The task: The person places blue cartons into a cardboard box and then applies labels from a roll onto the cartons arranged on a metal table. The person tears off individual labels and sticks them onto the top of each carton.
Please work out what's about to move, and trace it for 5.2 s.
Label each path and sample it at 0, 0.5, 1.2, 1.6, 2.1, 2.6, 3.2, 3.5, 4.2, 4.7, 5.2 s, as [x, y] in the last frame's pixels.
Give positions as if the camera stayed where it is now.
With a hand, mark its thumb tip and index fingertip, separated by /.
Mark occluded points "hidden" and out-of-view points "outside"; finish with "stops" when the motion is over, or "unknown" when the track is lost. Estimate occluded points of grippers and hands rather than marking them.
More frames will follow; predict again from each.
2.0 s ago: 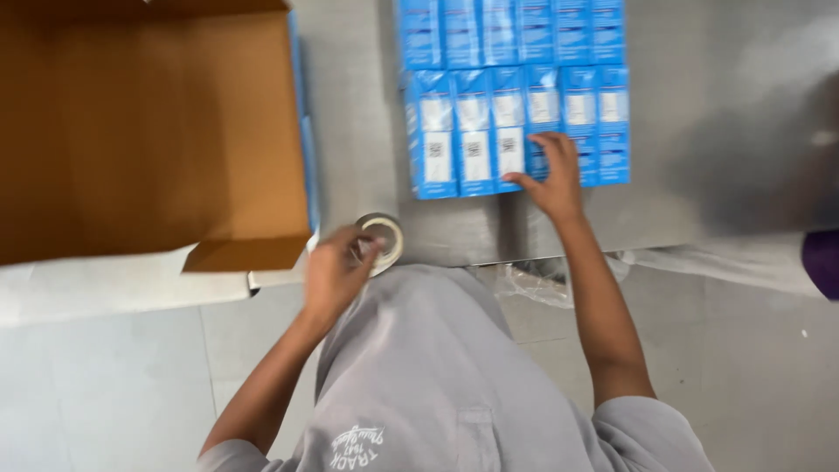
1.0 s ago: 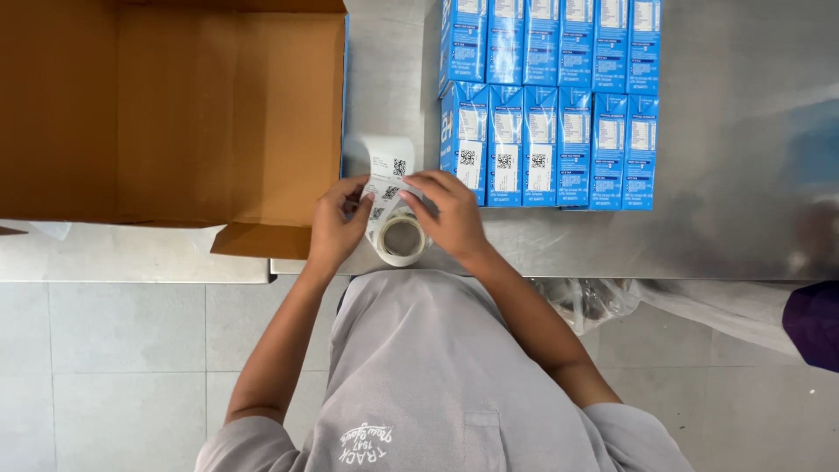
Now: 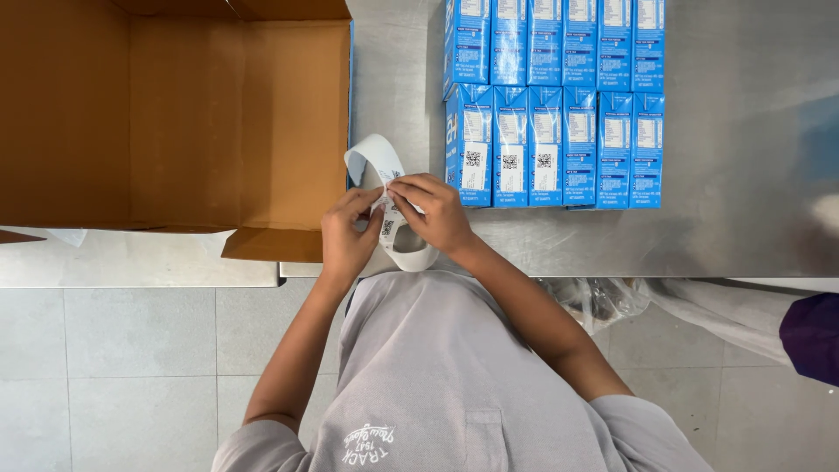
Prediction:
roll of white QR labels with backing strip: [408, 241] [404, 237] [435, 237] [435, 237] [435, 237] [435, 237] [435, 237] [435, 237] [413, 244] [440, 243] [480, 247]
white QR code label: hidden hidden [465, 171] [500, 189] [582, 179] [585, 174] [580, 167] stops
left hand: [381, 208]/[383, 188] [372, 208]/[384, 198] [459, 179]/[459, 184] [508, 194]/[509, 194] [596, 209]/[584, 194] [602, 207]/[587, 189] [549, 237]/[562, 252] [372, 196]/[371, 195] [359, 303]/[351, 276] [351, 310]/[337, 335] [339, 308]/[334, 321]
right hand: [391, 196]/[389, 186] [394, 201]/[393, 193] [469, 208]/[472, 200] [544, 185]/[524, 182] [610, 164]/[615, 158] [604, 152]/[615, 149] [593, 197]/[623, 169] [522, 196]/[540, 173] [416, 232]/[412, 232] [452, 233]/[448, 226] [490, 239]/[492, 232]

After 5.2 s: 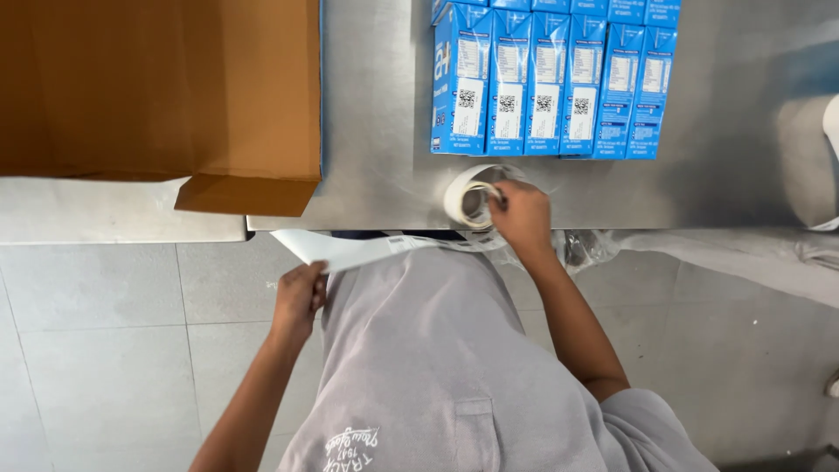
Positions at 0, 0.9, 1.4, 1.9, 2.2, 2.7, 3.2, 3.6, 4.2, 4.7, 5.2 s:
roll of white QR labels with backing strip: [477, 203] [443, 202] [402, 203] [403, 203] [400, 201] [403, 204] [403, 206] [407, 206] [406, 208] stops
left hand: [324, 266]/[319, 279] outside outside [384, 77]/[381, 45] [370, 69]/[367, 44] [394, 120]/[388, 85] [400, 121]/[400, 104] [402, 131]/[403, 113] [409, 133]/[414, 121] [407, 139]/[416, 127] [361, 102]/[354, 82]
right hand: [490, 195]/[493, 187] [457, 212]/[463, 170] [413, 208]/[422, 180] [390, 166]/[405, 133] [397, 178]/[408, 151] [431, 100]/[444, 78] [418, 118]/[427, 102] [408, 134]/[412, 111] [422, 134]/[424, 117] [419, 140]/[429, 129] [509, 99]/[503, 97]

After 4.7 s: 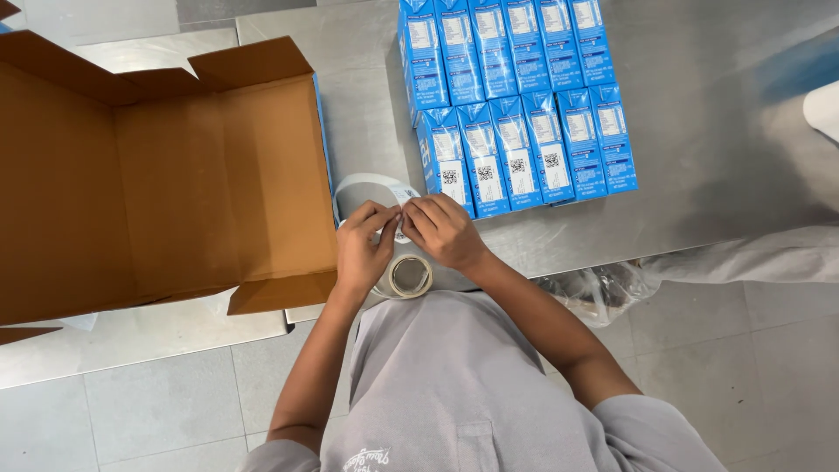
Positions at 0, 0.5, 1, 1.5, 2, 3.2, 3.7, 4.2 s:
roll of white QR labels with backing strip: [409, 274] [413, 279] [443, 268] [443, 268] [443, 268] [443, 268] [443, 268] [428, 263]
white QR code label: hidden [440, 169] [474, 206] [517, 206] [543, 213] [597, 163] [619, 147] [604, 159]
left hand: [394, 217]/[399, 207] [354, 199]/[346, 186] [461, 201]/[460, 199] [517, 220]/[513, 224] [553, 218]/[548, 223] [598, 191]/[598, 185] [453, 181]/[433, 164] [373, 194]/[377, 184]
right hand: [405, 216]/[409, 205] [472, 165]/[467, 165] [494, 224]/[497, 219] [536, 231]/[542, 226] [576, 198]/[562, 200] [602, 141]/[629, 127] [619, 169]/[647, 132] [449, 196]/[453, 176]

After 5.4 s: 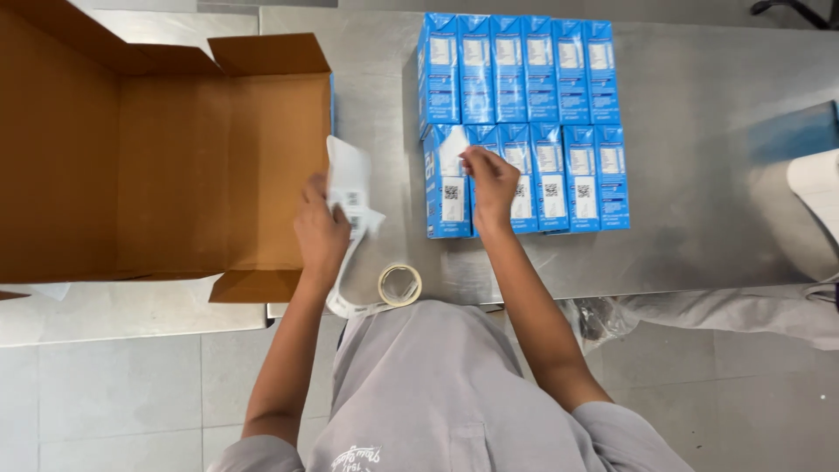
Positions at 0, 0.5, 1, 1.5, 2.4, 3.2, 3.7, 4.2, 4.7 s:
roll of white QR labels with backing strip: [399, 285] [407, 286] [407, 286] [407, 286] [407, 286] [425, 281] stops
white QR code label: [454, 147] [480, 200] [562, 221] [635, 204] [630, 204] [641, 190] stops
left hand: [341, 203]/[327, 173] [475, 205]/[474, 208] [551, 232]/[549, 235] [639, 244]/[628, 219] [638, 298]/[646, 323] [381, 240]/[376, 221] [397, 222]/[396, 220] [401, 233]/[400, 224] [404, 230]/[397, 226]
right hand: [462, 156]/[457, 152] [486, 231]/[490, 223] [579, 214]/[574, 212] [642, 188]/[645, 182] [625, 195]/[654, 183] [510, 221]/[531, 200] [419, 232]/[421, 218] [408, 235]/[404, 224] [422, 221]/[418, 213]

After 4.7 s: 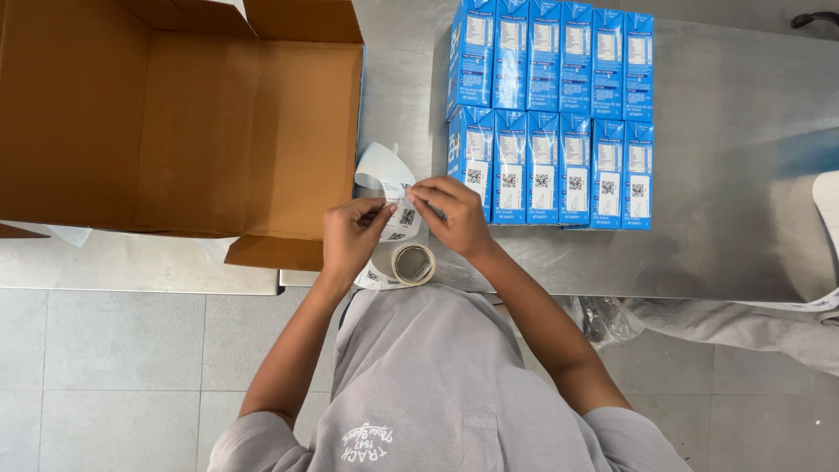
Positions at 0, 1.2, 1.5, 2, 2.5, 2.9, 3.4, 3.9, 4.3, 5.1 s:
white QR code label: [397, 191] [421, 185] [428, 172] [472, 133] [488, 71] [484, 76] [474, 68] stops
left hand: [393, 208]/[386, 203] [416, 181]/[419, 191] [426, 187]/[429, 191] [458, 145]/[455, 163] [464, 74]/[477, 89] [460, 80]/[471, 92] [378, 188]/[367, 177] [367, 221]/[365, 219] [370, 195]/[373, 195] [386, 206]/[386, 196]
right hand: [412, 199]/[409, 191] [438, 205]/[438, 198] [458, 187]/[458, 180] [486, 115]/[486, 115] [496, 55]/[501, 56] [480, 59]/[509, 60] [473, 94]/[493, 90] [398, 217]/[394, 187] [393, 209]/[398, 180] [395, 205]/[394, 192]

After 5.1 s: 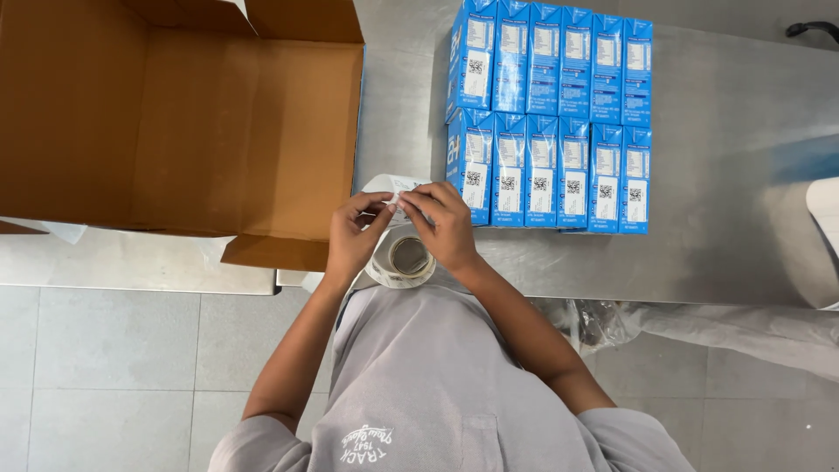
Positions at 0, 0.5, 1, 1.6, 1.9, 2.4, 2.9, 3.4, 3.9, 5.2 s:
white QR code label: hidden hidden [485, 189] [446, 185] [465, 172] [531, 84] [526, 84] [525, 70] [515, 76] [515, 76]
left hand: [392, 208]/[392, 198] [397, 210]/[403, 199] [416, 185]/[415, 190] [435, 192]/[438, 192] [453, 181]/[456, 181] [501, 91]/[510, 102] [497, 87]/[507, 100] [391, 181]/[405, 188] [356, 281]/[356, 256] [381, 224]/[379, 214]
right hand: [402, 206]/[402, 193] [410, 206]/[412, 198] [474, 175]/[478, 174] [461, 200]/[458, 196] [482, 162]/[479, 160] [534, 76]/[539, 78] [518, 71]/[538, 82] [509, 95]/[536, 80] [464, 132]/[477, 116] [389, 217]/[387, 206]

